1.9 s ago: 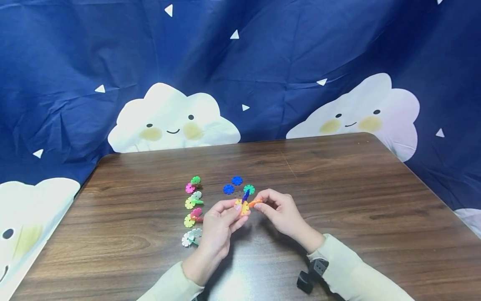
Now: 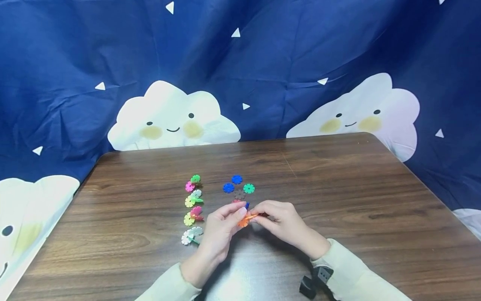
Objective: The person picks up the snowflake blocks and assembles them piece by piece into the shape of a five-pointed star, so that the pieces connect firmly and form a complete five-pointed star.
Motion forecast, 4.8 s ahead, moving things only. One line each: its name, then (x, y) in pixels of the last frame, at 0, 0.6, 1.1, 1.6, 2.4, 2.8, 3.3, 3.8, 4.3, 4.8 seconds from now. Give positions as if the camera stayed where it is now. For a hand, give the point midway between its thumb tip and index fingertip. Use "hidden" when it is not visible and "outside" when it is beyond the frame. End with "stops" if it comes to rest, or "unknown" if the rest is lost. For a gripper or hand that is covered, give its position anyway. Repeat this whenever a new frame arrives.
green snowflake block: (249, 188) (249, 188) (249, 188) (248, 189) (249, 188) (253, 186) (255, 190) (253, 203) (251, 208) (253, 212)
right hand: (256, 218) (260, 208) (258, 195) (256, 187) (255, 188) (259, 184) (261, 191) (259, 203) (258, 208) (260, 214)

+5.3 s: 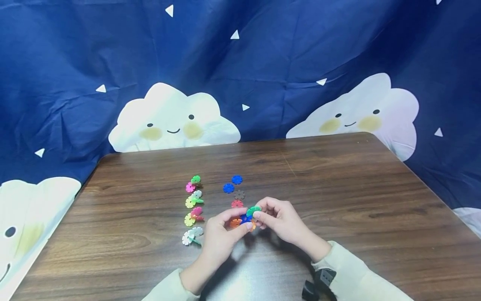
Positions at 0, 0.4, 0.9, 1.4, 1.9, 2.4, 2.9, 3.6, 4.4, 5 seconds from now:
orange and blue snowflake block cluster: (245, 222) (246, 226) (243, 230) (237, 234) (233, 258) (240, 266) (243, 267) (244, 268) (240, 259) (236, 242)
green snowflake block: (253, 212) (251, 213) (250, 217) (243, 220) (240, 241) (248, 248) (251, 251) (253, 251) (247, 240) (242, 225)
white and green snowflake block cluster: (192, 237) (192, 237) (192, 237) (192, 237) (192, 237) (192, 237) (192, 237) (191, 237) (229, 202) (253, 196)
left hand: (255, 217) (252, 216) (252, 217) (244, 220) (240, 243) (246, 250) (249, 251) (251, 252) (248, 240) (245, 224)
right hand: (260, 215) (259, 216) (256, 222) (266, 200) (228, 211) (208, 225) (199, 230) (204, 235) (237, 207) (259, 198)

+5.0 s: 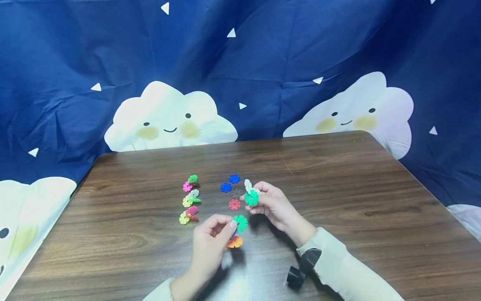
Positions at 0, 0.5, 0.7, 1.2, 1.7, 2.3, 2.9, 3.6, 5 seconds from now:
orange and blue snowflake block cluster: (234, 241) (237, 237) (238, 236) (238, 235) (237, 236) (237, 237) (237, 237) (235, 234) (235, 231)
white and green snowflake block cluster: (250, 194) (256, 197) (256, 196) (248, 200) (258, 201) (256, 200) (258, 198) (260, 199) (262, 206)
right hand: (256, 196) (265, 197) (266, 195) (258, 204) (263, 193) (257, 201) (259, 196) (258, 198) (261, 208)

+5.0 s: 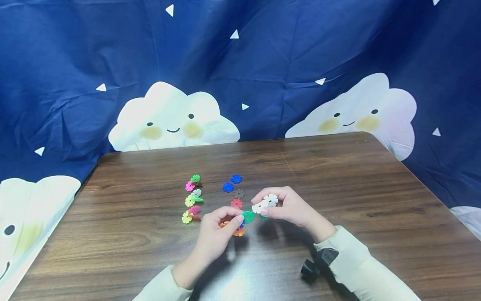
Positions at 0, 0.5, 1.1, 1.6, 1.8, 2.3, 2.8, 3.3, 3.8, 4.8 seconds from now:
orange and blue snowflake block cluster: (237, 230) (236, 231) (232, 228) (232, 227) (231, 226) (230, 222) (234, 219) (235, 226) (235, 232) (232, 231)
green snowflake block: (248, 217) (249, 220) (244, 217) (243, 218) (241, 217) (239, 209) (239, 206) (240, 212) (238, 217) (236, 217)
white and green snowflake block cluster: (265, 205) (264, 209) (256, 203) (255, 205) (253, 205) (247, 195) (244, 189) (239, 195) (233, 203) (229, 202)
left hand: (249, 217) (251, 219) (246, 215) (245, 215) (245, 214) (240, 207) (241, 205) (235, 194) (242, 200) (238, 201)
right hand: (263, 208) (262, 213) (254, 207) (252, 210) (251, 210) (250, 207) (251, 209) (252, 212) (250, 220) (252, 198)

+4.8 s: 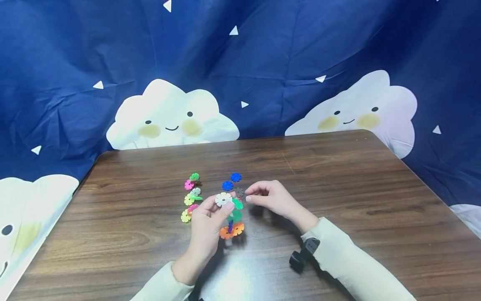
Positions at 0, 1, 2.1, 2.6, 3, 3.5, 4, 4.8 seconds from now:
orange and blue snowflake block cluster: (232, 230) (233, 229) (233, 227) (233, 226) (234, 226) (237, 225) (241, 225) (244, 227)
white and green snowflake block cluster: (228, 201) (230, 203) (228, 201) (227, 201) (228, 202) (230, 204) (231, 205) (232, 213)

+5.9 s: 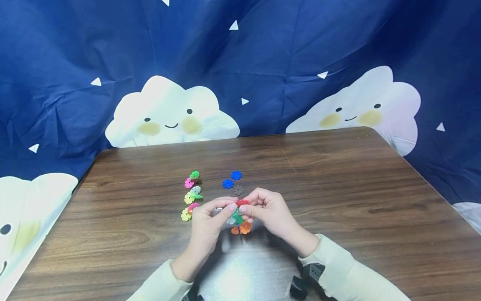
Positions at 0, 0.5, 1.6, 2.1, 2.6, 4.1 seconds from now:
orange and blue snowflake block cluster: (240, 228) (237, 227) (230, 242) (235, 250) (236, 249) (233, 244)
green snowflake block: (238, 220) (235, 220) (225, 236) (230, 245) (232, 246) (231, 237)
white and green snowflake block cluster: (232, 217) (229, 218) (214, 230) (216, 241) (217, 241) (219, 231)
red snowflake block: (243, 203) (239, 204) (225, 223) (234, 237) (236, 237) (235, 221)
yellow, red and pink snowflake block cluster: (189, 212) (189, 212) (189, 212) (189, 212) (189, 212) (250, 193)
left hand: (241, 204) (238, 205) (224, 223) (231, 237) (233, 236) (233, 219)
right hand: (247, 207) (245, 207) (207, 196) (198, 207) (200, 210) (260, 186)

